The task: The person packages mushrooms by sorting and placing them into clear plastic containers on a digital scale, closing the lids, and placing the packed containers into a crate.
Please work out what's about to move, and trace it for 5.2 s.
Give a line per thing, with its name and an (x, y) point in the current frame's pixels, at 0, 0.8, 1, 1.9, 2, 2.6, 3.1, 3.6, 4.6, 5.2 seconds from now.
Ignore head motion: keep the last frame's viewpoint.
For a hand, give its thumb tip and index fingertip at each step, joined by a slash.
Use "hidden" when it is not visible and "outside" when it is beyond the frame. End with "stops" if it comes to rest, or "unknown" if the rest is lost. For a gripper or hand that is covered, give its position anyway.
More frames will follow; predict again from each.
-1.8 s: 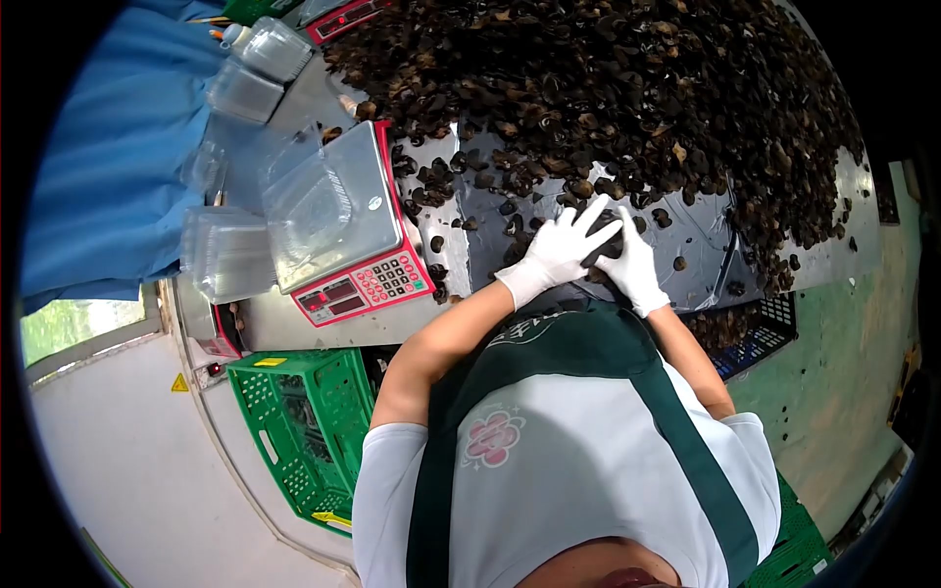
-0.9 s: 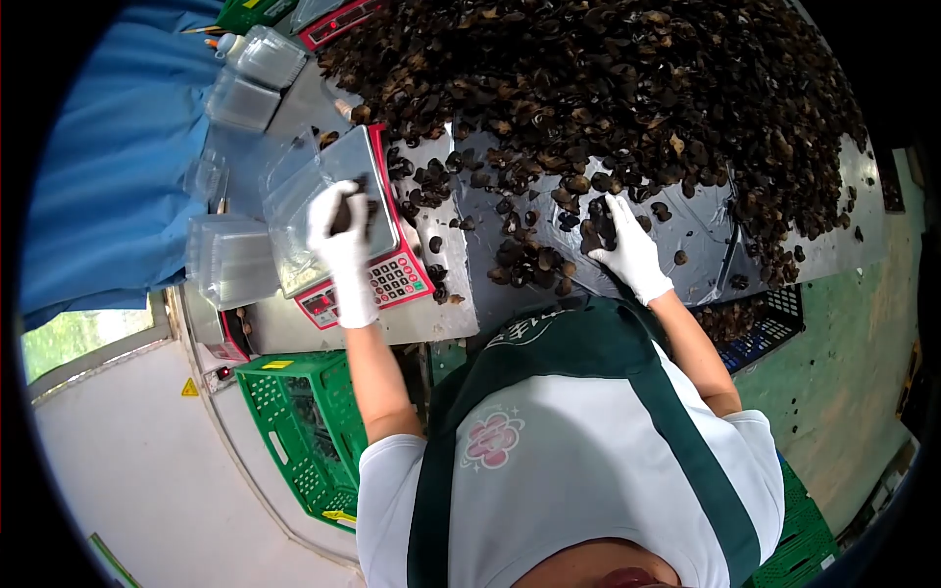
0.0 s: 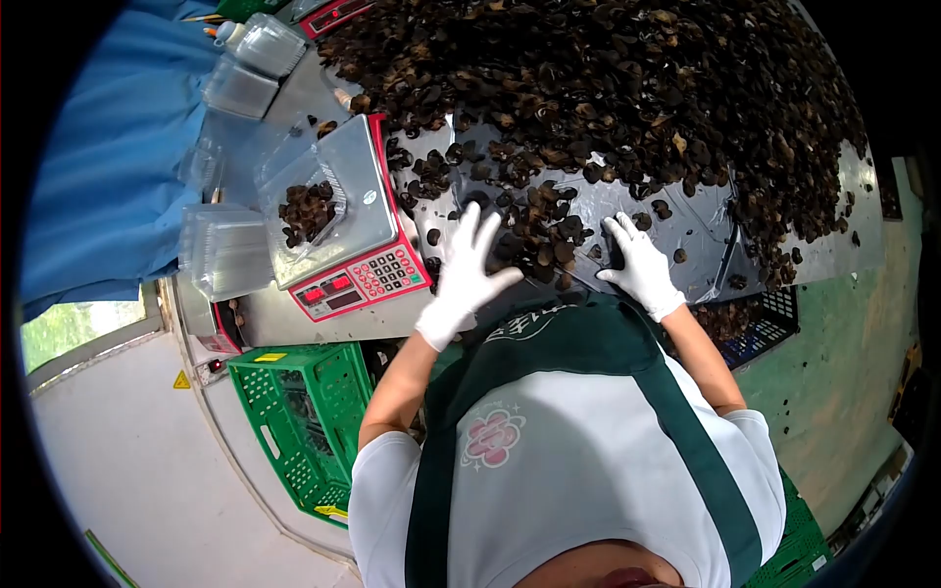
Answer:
handful of dark mushrooms: (540, 232) (547, 238) (539, 236) (280, 212) (310, 204) (305, 205) hidden hidden hidden hidden
dark mushroom piece: hidden hidden hidden hidden hidden (592, 219) (558, 246) (693, 273) hidden hidden
handful of dark mushrooms: hidden hidden hidden hidden hidden hidden hidden (553, 245) (541, 225) (489, 232)
left hand: (516, 275)/(496, 216) (556, 259)/(566, 225) (551, 234)/(550, 219) (285, 197)/(272, 192) (319, 204)/(299, 192) (474, 211)/(455, 192) (546, 244)/(535, 210) (526, 279)/(511, 222) (553, 231)/(552, 213) (464, 223)/(495, 213)
right hand: (604, 279)/(609, 219) (605, 246)/(611, 211) (595, 250)/(599, 218) (599, 229)/(601, 218) (599, 229)/(600, 218) (602, 221)/(605, 213) (570, 242)/(564, 236) (694, 271)/(701, 257) (579, 226)/(589, 193) (564, 213)/(563, 194)

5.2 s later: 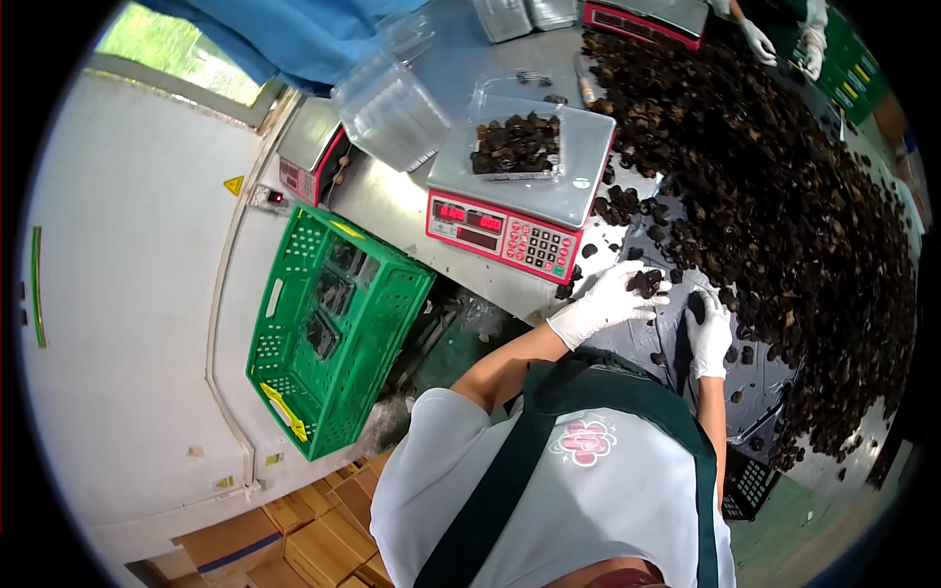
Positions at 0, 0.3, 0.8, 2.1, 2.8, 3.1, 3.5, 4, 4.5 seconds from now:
handful of dark mushrooms: (644, 282) (630, 290) (586, 268) (513, 144) hidden hidden hidden hidden hidden
few dark mushrooms: hidden hidden hidden (653, 212) (657, 171) (664, 207) (645, 213) (686, 241) (671, 205)
left hand: (637, 262)/(661, 273) (633, 281)/(642, 282) (587, 244)/(595, 253) (475, 137)/(474, 112) (477, 151)/(491, 121) (476, 148)/(484, 121) (464, 152)/(473, 129) stops
right hand: (694, 309)/(703, 296) (695, 298)/(702, 284) (614, 264)/(623, 241) (656, 218)/(661, 208) (659, 173)/(660, 157) (655, 211)/(670, 195) (637, 215)/(648, 213) (680, 240)/(694, 234) (669, 207)/(675, 195)

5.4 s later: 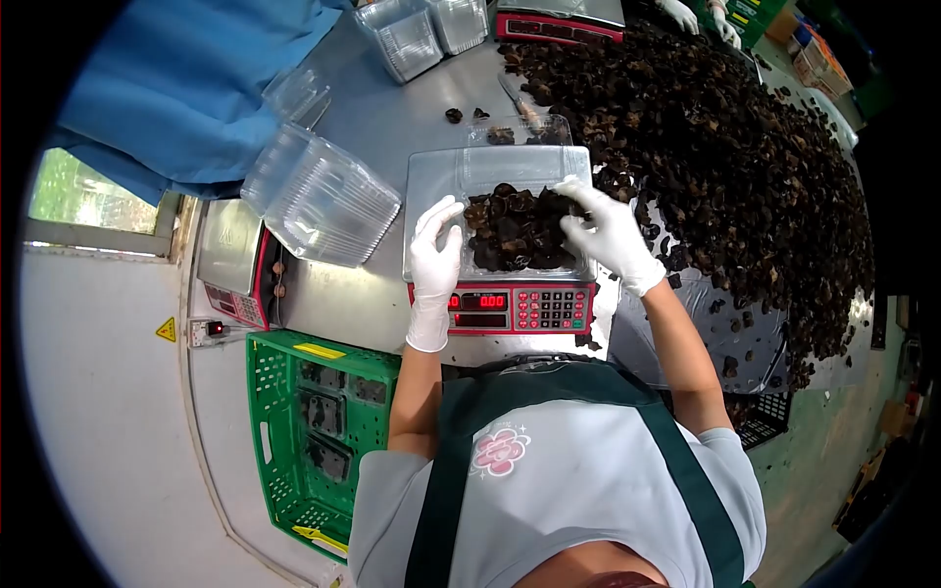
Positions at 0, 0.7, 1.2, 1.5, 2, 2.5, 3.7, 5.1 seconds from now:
few brown mushrooms: hidden hidden hidden hidden (673, 276) (646, 266) (601, 193) hidden
left hand: (453, 229)/(458, 207) (412, 213)/(408, 189) (450, 163)/(444, 149) (465, 157)/(454, 142) (442, 183)/(434, 168) (437, 194)/(431, 179) (444, 191)/(441, 179) (488, 245)/(485, 235)
right hand: (569, 219)/(561, 187) (631, 280)/(633, 269) (637, 266)/(644, 250) (627, 283)/(632, 271) (665, 278)/(673, 274) (643, 270)/(648, 254) (601, 198)/(596, 184) (624, 237)/(619, 230)

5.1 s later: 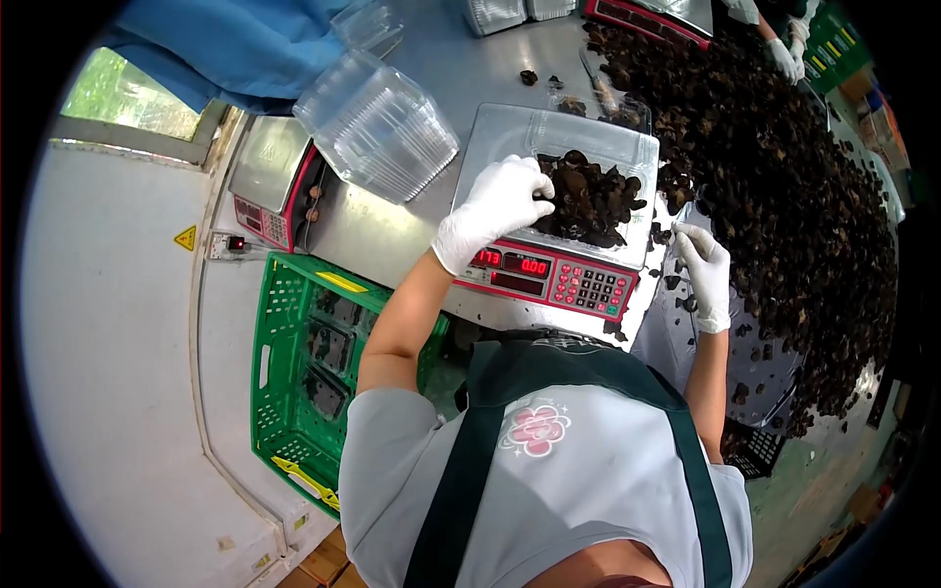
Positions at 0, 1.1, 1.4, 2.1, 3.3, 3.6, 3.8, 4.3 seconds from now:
clear plastic clamshell container: (590, 182) (589, 179) (588, 178) (581, 204) (523, 320) (493, 288) (389, 325) (303, 426)
left hand: (547, 207)/(546, 197) (409, 171)/(405, 157) (462, 150)/(457, 138) (516, 222)/(516, 208) (440, 295)/(426, 282) (439, 333)/(443, 307) (348, 350)/(366, 321) (278, 429)/(272, 445)
right hand: (680, 236)/(675, 227) (666, 130)/(665, 124) (666, 122)/(665, 117) (629, 250)/(631, 245) (588, 288)/(586, 296) (514, 333)/(510, 320) (464, 369)/(458, 355) (490, 354)/(488, 345)

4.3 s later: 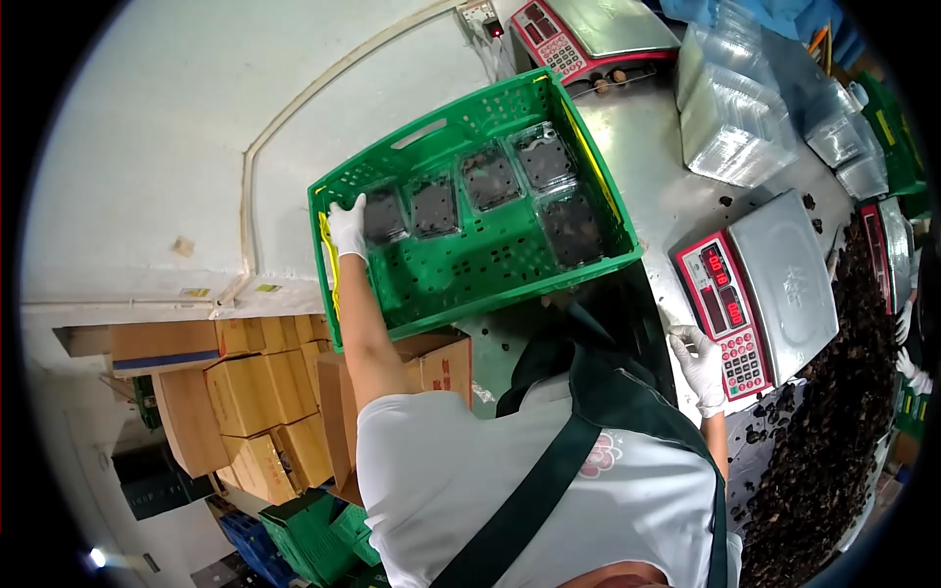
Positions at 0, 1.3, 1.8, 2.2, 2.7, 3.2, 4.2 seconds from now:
clear plastic clamshell container: hidden (767, 149) (758, 138) (821, 282) (816, 305) stops
left hand: (361, 196)/(334, 203) (761, 142)/(769, 127) (751, 111)/(747, 95) (786, 312)/(788, 301) (782, 435)/(790, 431) (771, 465)/(797, 451) (732, 481)/(741, 481)
right hand: (672, 338)/(674, 331) (714, 416)/(715, 410) (705, 499)/(703, 497) (711, 508)/(721, 521) (736, 482)/(748, 475) (773, 539)/(777, 544) (727, 496)/(730, 496)

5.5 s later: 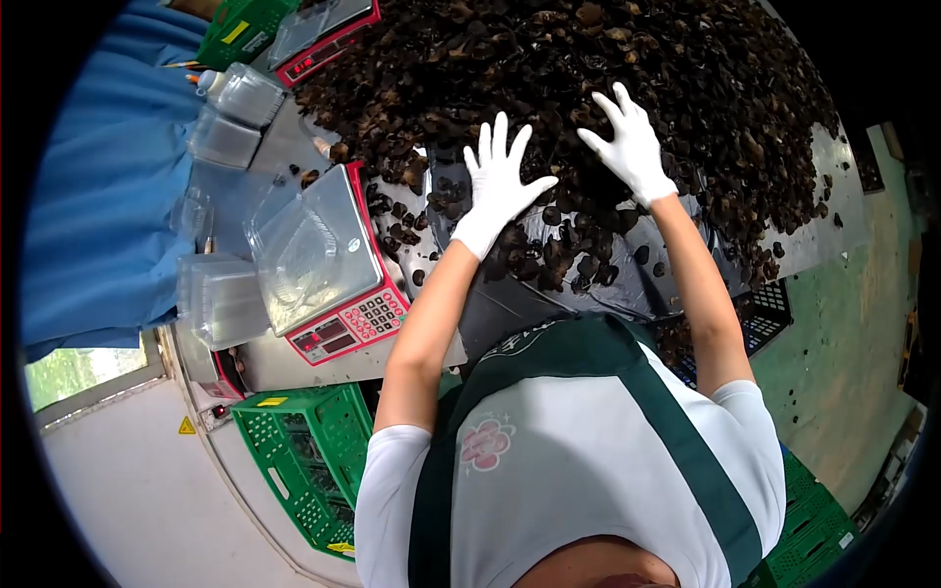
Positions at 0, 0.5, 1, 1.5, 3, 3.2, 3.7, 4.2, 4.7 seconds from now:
handful of dark mushrooms: hidden hidden hidden (513, 283) (467, 226) (320, 226) (293, 252) (303, 263) (303, 263)
left hand: (551, 182)/(526, 127) (529, 289)/(520, 257) (550, 290)/(549, 248) unknown
right hand: (584, 130)/(597, 95) (571, 291)/(566, 269) (562, 280)/(562, 251) (622, 290)/(636, 226) (620, 245)/(618, 226) (606, 236)/(603, 217) (631, 236)/(634, 226) (672, 239)/(680, 225) (590, 284)/(599, 247)

